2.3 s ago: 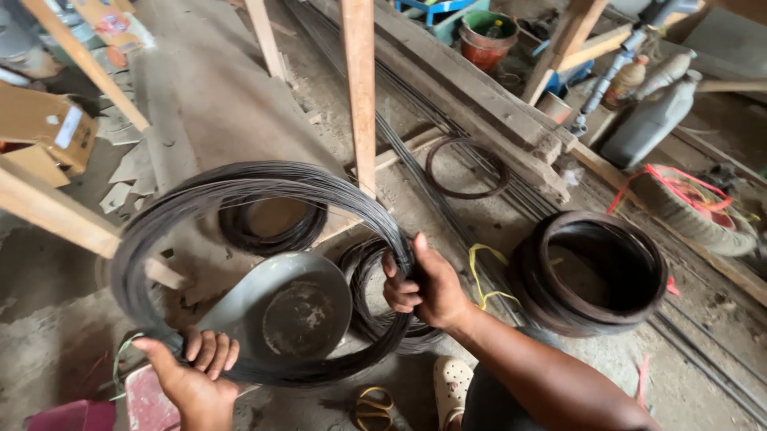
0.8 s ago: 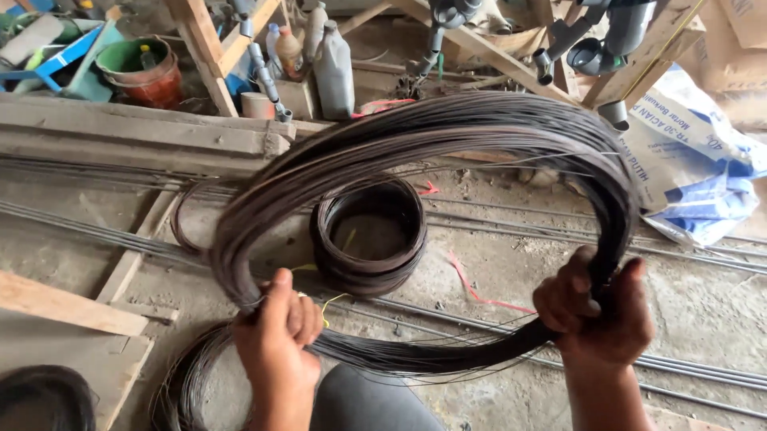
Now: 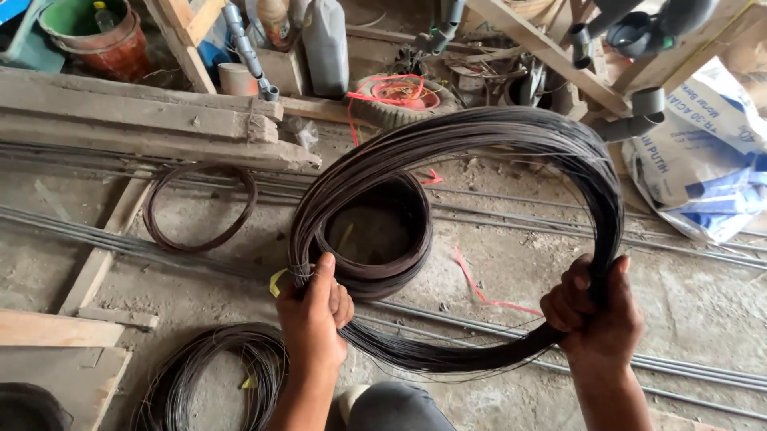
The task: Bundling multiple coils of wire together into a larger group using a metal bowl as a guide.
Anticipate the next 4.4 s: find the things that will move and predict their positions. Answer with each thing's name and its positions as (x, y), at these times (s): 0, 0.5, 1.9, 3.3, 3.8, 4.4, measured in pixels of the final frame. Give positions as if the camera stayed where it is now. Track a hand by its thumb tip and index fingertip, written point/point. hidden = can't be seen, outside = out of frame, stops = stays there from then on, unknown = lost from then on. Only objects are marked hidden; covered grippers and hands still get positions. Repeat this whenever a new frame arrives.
dark wire coil: (458, 239) (409, 257) (383, 248) (343, 245) stops
left hand: (329, 258)/(324, 311) (324, 265)/(314, 307) (326, 272)/(304, 280) outside outside outside
right hand: (626, 264)/(580, 285) (535, 243)/(499, 261) (461, 231)/(447, 238) (314, 399)/(306, 397) outside/(271, 416) outside

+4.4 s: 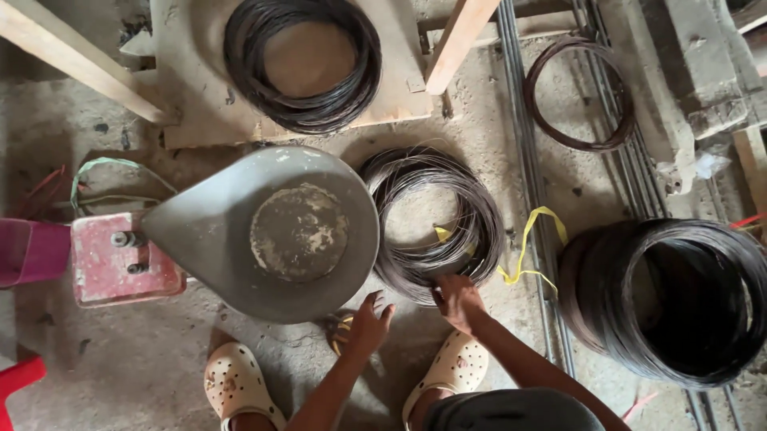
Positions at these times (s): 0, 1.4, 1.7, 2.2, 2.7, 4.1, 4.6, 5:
dark wire coil with loose strands: (429, 227) (441, 245) (448, 255) (455, 267) (486, 294) outside outside (256, 218)
left hand: (391, 304)/(383, 291) (404, 248)/(365, 245) (395, 262)/(363, 253) (397, 268)/(383, 275) (430, 303)/(421, 311) outside outside (1, 338)/outside
right hand: (429, 288)/(427, 279) (489, 238)/(507, 225) (499, 233)/(519, 220) (503, 237)/(521, 233) (544, 257)/(555, 241) outside outside (453, 197)/(466, 247)

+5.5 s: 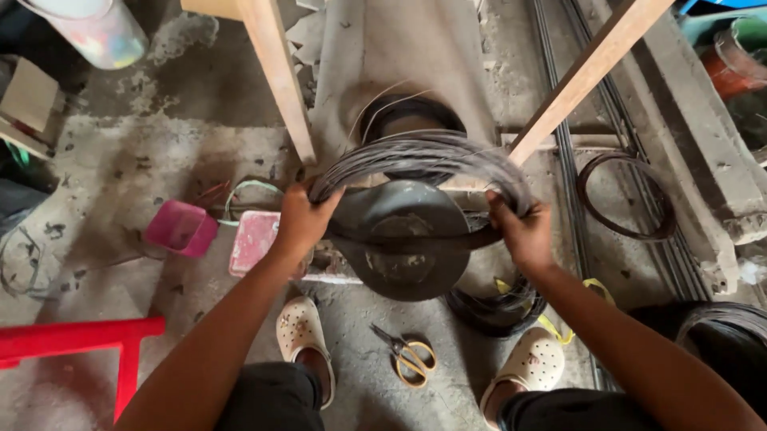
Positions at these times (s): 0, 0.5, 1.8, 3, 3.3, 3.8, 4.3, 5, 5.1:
dark wire coil with loose strands: (417, 194) (421, 204) (419, 205) (425, 211) (419, 212) (416, 220) (414, 215) (408, 217) (405, 215)
left hand: (344, 188)/(336, 190) (351, 198)/(340, 191) (350, 201)/(339, 190) (356, 197)/(347, 185) (354, 199)/(341, 187) (357, 209)/(342, 197) (351, 208)/(335, 195) stops
right hand: (488, 195)/(492, 219) (482, 206)/(488, 227) (477, 209)/(482, 221) (478, 214)/(486, 220) (471, 218)/(481, 224) (466, 226)/(482, 227) (468, 227)/(489, 215) (463, 233)/(513, 175) (458, 231)/(505, 170)

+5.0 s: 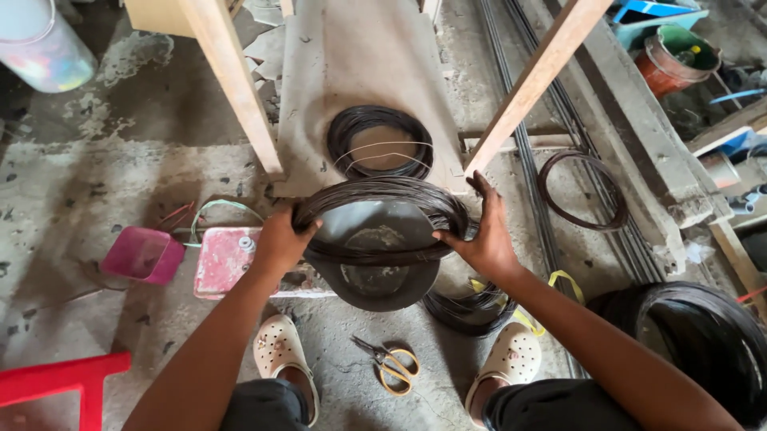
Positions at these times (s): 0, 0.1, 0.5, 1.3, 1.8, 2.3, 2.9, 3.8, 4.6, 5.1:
left hand: (321, 219)/(301, 210) (319, 219)/(301, 211) (332, 229)/(311, 201) (379, 200)/(396, 150) (378, 215)/(374, 142) (366, 214)/(362, 172) (362, 217)/(359, 179) (365, 215)/(359, 195) stops
right hand: (435, 233)/(478, 174) (430, 232)/(470, 170) (429, 222)/(453, 164) (430, 222)/(449, 160) (428, 218)/(448, 161) (431, 229)/(443, 178) (436, 232)/(449, 195) (439, 234)/(451, 204) (444, 240)/(454, 207) (446, 235)/(455, 207)

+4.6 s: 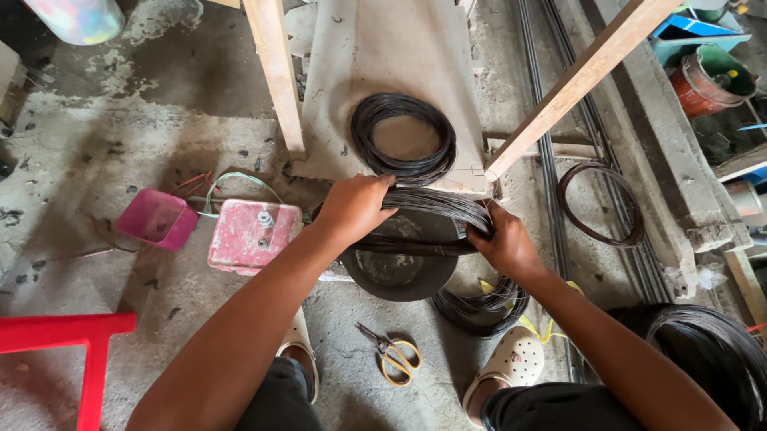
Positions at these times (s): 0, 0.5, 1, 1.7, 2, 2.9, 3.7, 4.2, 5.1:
right hand: (467, 240)/(481, 208) (469, 236)/(481, 208) (466, 236)/(480, 206) (476, 195)/(499, 149) (498, 193)/(497, 155) (463, 235)/(474, 203) stops

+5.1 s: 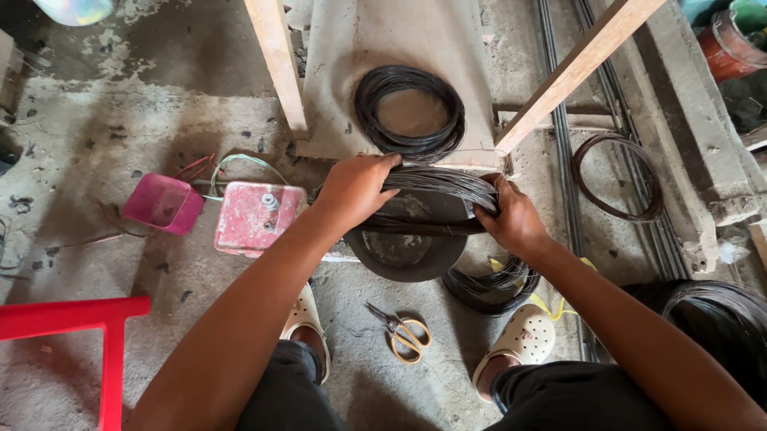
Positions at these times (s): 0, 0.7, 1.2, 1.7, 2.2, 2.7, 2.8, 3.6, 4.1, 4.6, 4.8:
dark wire coil with loose strands: (411, 201) (411, 201) (412, 201) (411, 202) (411, 201) (410, 203) (410, 203) (422, 202) (418, 197) (422, 195) (423, 191)
right hand: (474, 213)/(483, 183) (474, 212)/(484, 183) (475, 212)/(484, 183) (475, 212)/(483, 184) (475, 213)/(485, 186) (476, 213)/(486, 186) (476, 213)/(487, 186) (465, 227)/(522, 151) (474, 218)/(489, 209) (473, 205)/(491, 206) (475, 203)/(492, 203)

